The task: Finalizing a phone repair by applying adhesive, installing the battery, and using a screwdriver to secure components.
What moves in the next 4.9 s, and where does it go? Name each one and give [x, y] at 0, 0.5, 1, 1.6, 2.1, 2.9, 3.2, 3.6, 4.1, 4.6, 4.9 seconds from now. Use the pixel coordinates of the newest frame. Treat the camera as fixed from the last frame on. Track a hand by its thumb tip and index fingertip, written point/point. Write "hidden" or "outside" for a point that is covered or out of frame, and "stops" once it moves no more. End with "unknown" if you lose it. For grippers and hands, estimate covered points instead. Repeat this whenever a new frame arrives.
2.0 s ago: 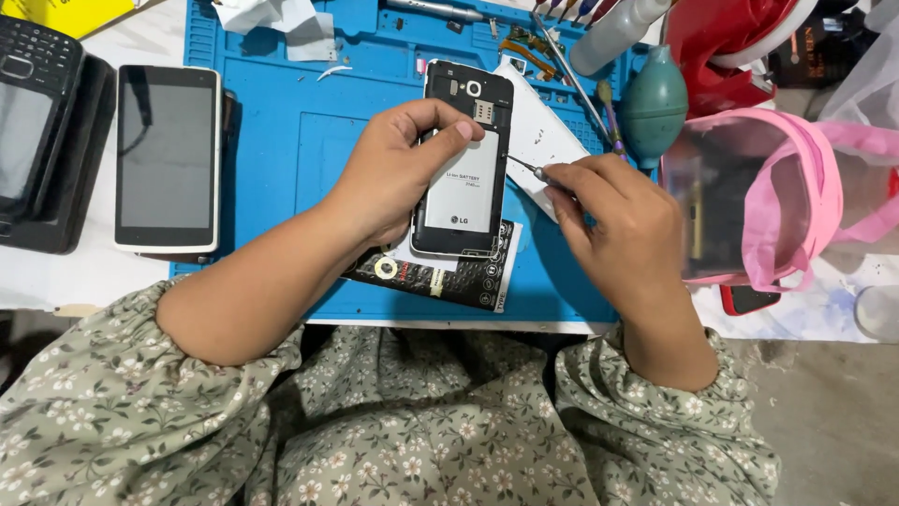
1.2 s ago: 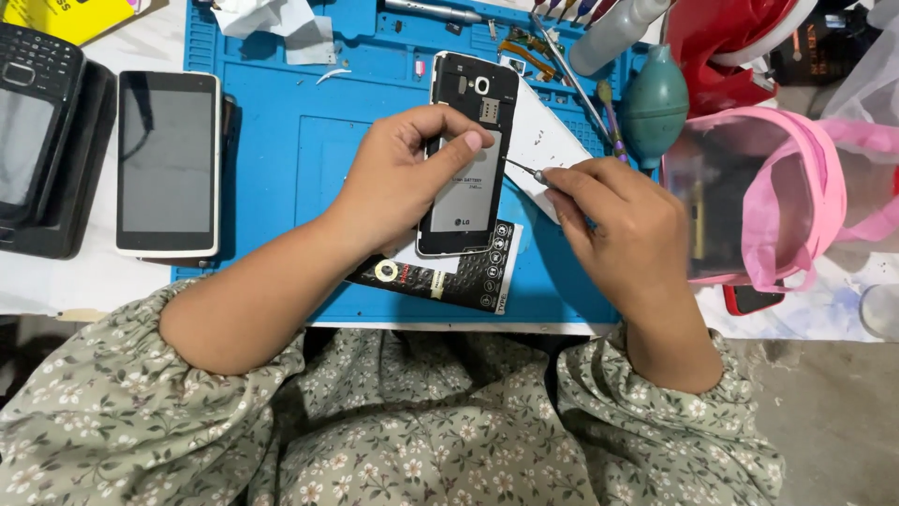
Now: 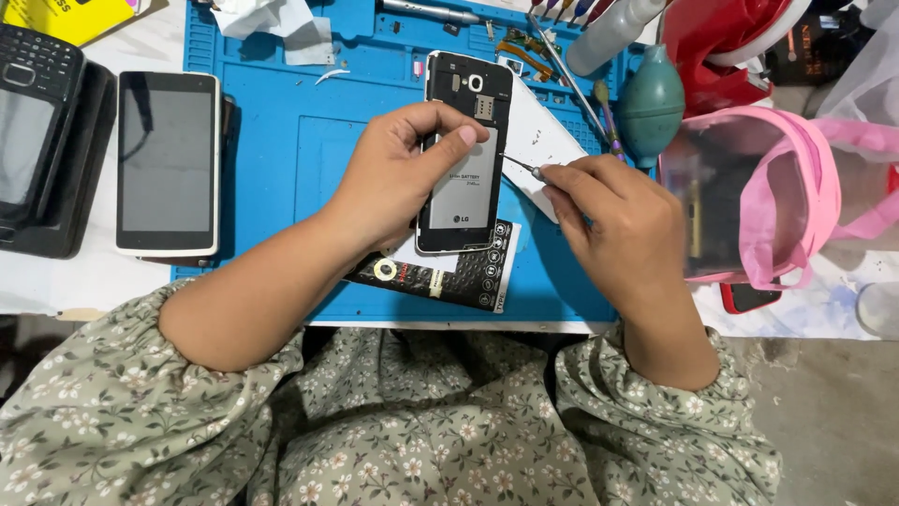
black LG phone with exposed battery: [465, 155] [466, 152] [475, 152] [478, 153] [483, 158] stops
left hand: [476, 131]/[479, 138] [478, 133]/[485, 138] [487, 148]/[495, 146] [492, 156]/[499, 154] [501, 171]/[507, 167] [504, 175]/[510, 171] [502, 175]/[509, 171] [503, 177]/[511, 172] [504, 179]/[509, 175] [497, 164]/[505, 159] [499, 164]/[509, 156]
right hand: [550, 182]/[546, 170] [551, 182]/[548, 169] [556, 183]/[553, 171] [560, 182]/[557, 170] [553, 189]/[570, 177] [552, 191]/[569, 174] [549, 193]/[567, 177] [549, 190]/[562, 180] [552, 190]/[571, 184] [554, 182]/[562, 173] [560, 172]/[564, 171]

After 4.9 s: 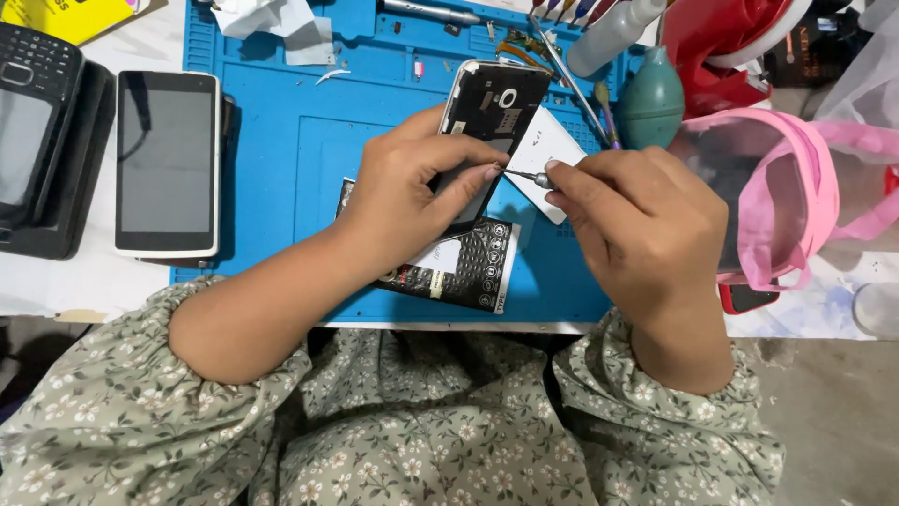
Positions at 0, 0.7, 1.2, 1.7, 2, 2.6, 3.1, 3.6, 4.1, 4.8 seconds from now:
small precision screwdriver: [545, 180] [546, 177] [526, 156] [569, 124] [584, 119] [583, 122] [594, 132] [592, 133] [594, 121] [606, 129]
left hand: [494, 165]/[504, 157] [494, 167]/[506, 152] [470, 158]/[422, 26] [468, 148]/[443, 38] [469, 149]/[462, 52] [500, 178]/[493, 72] [503, 185]/[501, 78] [504, 188]/[504, 77] [506, 192]/[503, 81] [506, 195]/[505, 85]
right hand: [555, 173]/[559, 172] [555, 167]/[561, 167] [546, 153]/[540, 155] [595, 118]/[588, 121] [612, 110]/[602, 116] [599, 121]/[600, 116] [593, 132]/[622, 132] [584, 140]/[611, 138] [587, 111]/[627, 114] [594, 122]/[616, 102]

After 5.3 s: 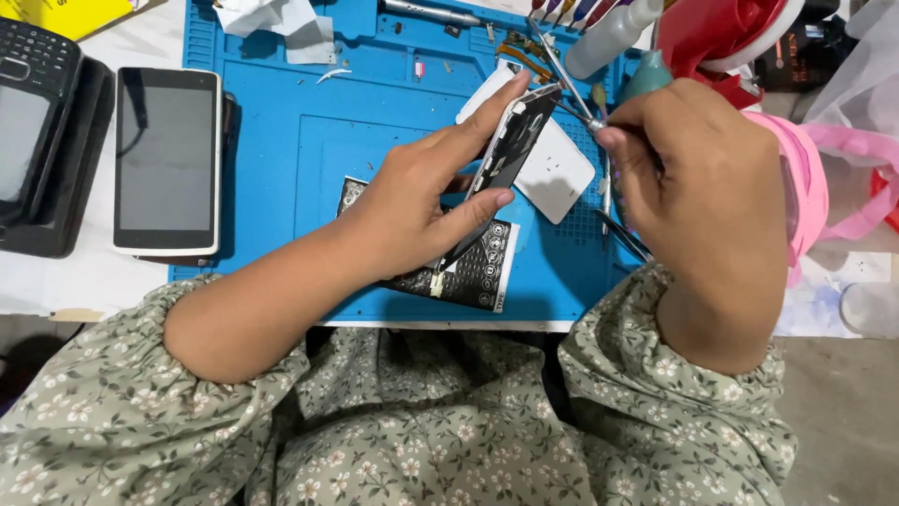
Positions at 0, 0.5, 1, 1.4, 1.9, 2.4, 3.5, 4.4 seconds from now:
black LG phone with exposed battery: [496, 171] [504, 167] [485, 152] [486, 150] [487, 151] [487, 158] [485, 163] [487, 167]
small precision screwdriver: [597, 126] [592, 120] [598, 174] [591, 178] [590, 177] [591, 139] [543, 97] [585, 136]
left hand: [512, 193]/[513, 85] [508, 179]/[513, 75] [473, 138]/[467, 46] [474, 138]/[468, 47] [476, 139]/[468, 45] [476, 152]/[471, 48] [485, 167]/[481, 56] [498, 231]/[497, 88]
right hand: [595, 130]/[621, 127] [602, 118]/[616, 125] [605, 181]/[597, 163] [597, 185]/[590, 175] [595, 185]/[591, 174] [606, 142]/[596, 125] [567, 98]/[552, 91] [597, 113]/[617, 116]

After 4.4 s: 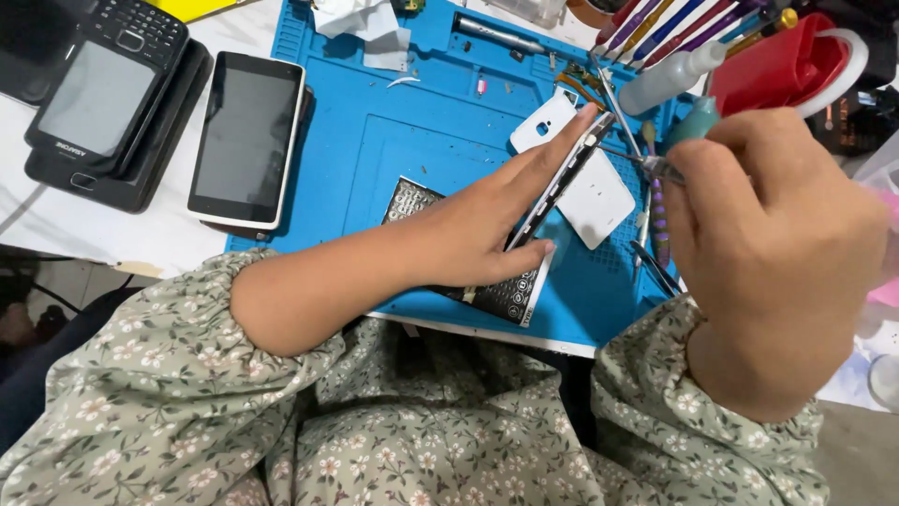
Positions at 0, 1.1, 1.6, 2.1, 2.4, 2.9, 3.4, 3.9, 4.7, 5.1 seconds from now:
black LG phone with exposed battery: [559, 183] [552, 189] [528, 164] [510, 146] [496, 159] [513, 108] [502, 42] [497, 122] [505, 135] [511, 136]
small precision screwdriver: [656, 166] [622, 153] [776, 102] [821, 116] [733, 124] [545, 139] [276, 162] [661, 155] [628, 170] [630, 170]
teal rubber air blower: [692, 126] [692, 126] [692, 126] [758, 130] [449, 136] [82, 26] outside hidden hidden hidden
left hand: [556, 244]/[585, 112] [547, 227]/[554, 99] [522, 184]/[521, 76] [505, 161]/[494, 56] [501, 147]/[496, 50] [472, 102]/[455, 7] [502, 106]/[475, 21] [505, 125]/[497, 49] [515, 143]/[504, 65] [520, 142]/[513, 72]
right hand: [671, 146]/[691, 151] [629, 153]/[648, 188] [717, 155]/[795, 119] [725, 158]/[818, 104] [494, 154]/[504, 110] [127, 63]/[72, 89] [320, 93]/[328, 116] [685, 148]/[675, 143] [661, 171]/[638, 156] [659, 170]/[640, 154]

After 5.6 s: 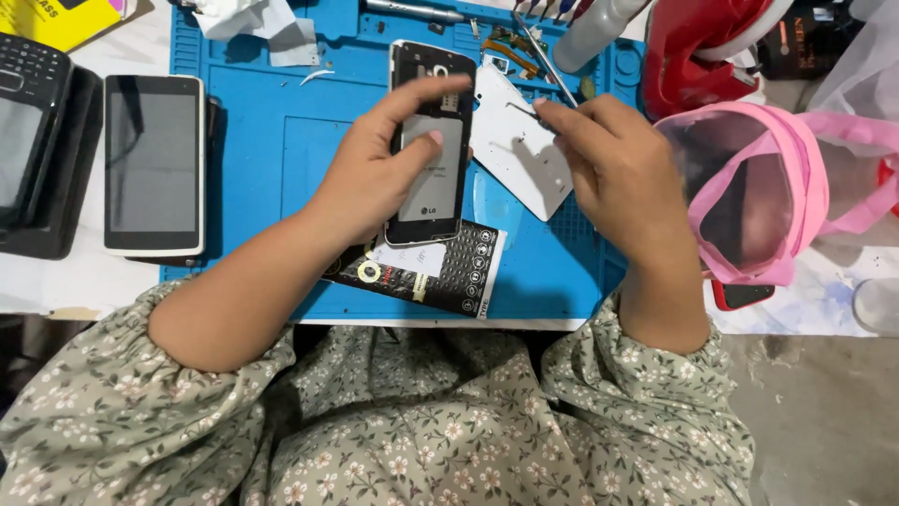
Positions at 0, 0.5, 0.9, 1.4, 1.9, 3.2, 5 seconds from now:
black LG phone with exposed battery: [428, 143] [435, 157] [426, 145] [421, 136] [421, 136] [446, 165] [257, 263]
small precision screwdriver: [544, 121] [495, 149] [526, 160] [498, 207] [500, 210] [510, 168] hidden
left hand: [435, 137]/[459, 78] [457, 152]/[470, 131] [433, 145]/[457, 108] [429, 134]/[450, 96] [431, 135]/[453, 98] [471, 160]/[467, 162] [268, 251]/[273, 250]
right hand: [565, 131]/[544, 102] [512, 157]/[487, 139] [550, 171]/[521, 157] [524, 209]/[498, 202] [531, 209]/[502, 204] [534, 181]/[509, 159] unknown

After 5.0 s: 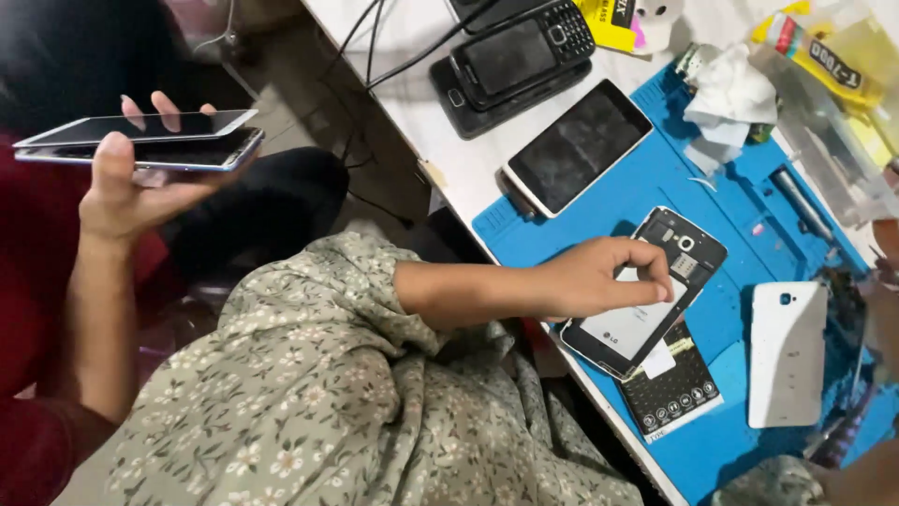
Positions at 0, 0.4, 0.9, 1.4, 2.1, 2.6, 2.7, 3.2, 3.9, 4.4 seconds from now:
black LG phone with exposed battery: [643, 294] [642, 294] [661, 305] [686, 307] [679, 306] [670, 309] [669, 309] [667, 307] [687, 305] [698, 326]
small precision screwdriver: hidden hidden [877, 346] [751, 360] [738, 347] [755, 352] [772, 352] [776, 351] [792, 354] [786, 340]
left hand: [666, 297]/[667, 298] [668, 295]/[669, 299] [679, 308]/[674, 313] [693, 316]/[692, 321] [691, 314]/[688, 313] [699, 316]/[730, 296] [697, 315]/[732, 287] [691, 312]/[730, 279] [650, 311]/[699, 210] [702, 249]/[745, 250]

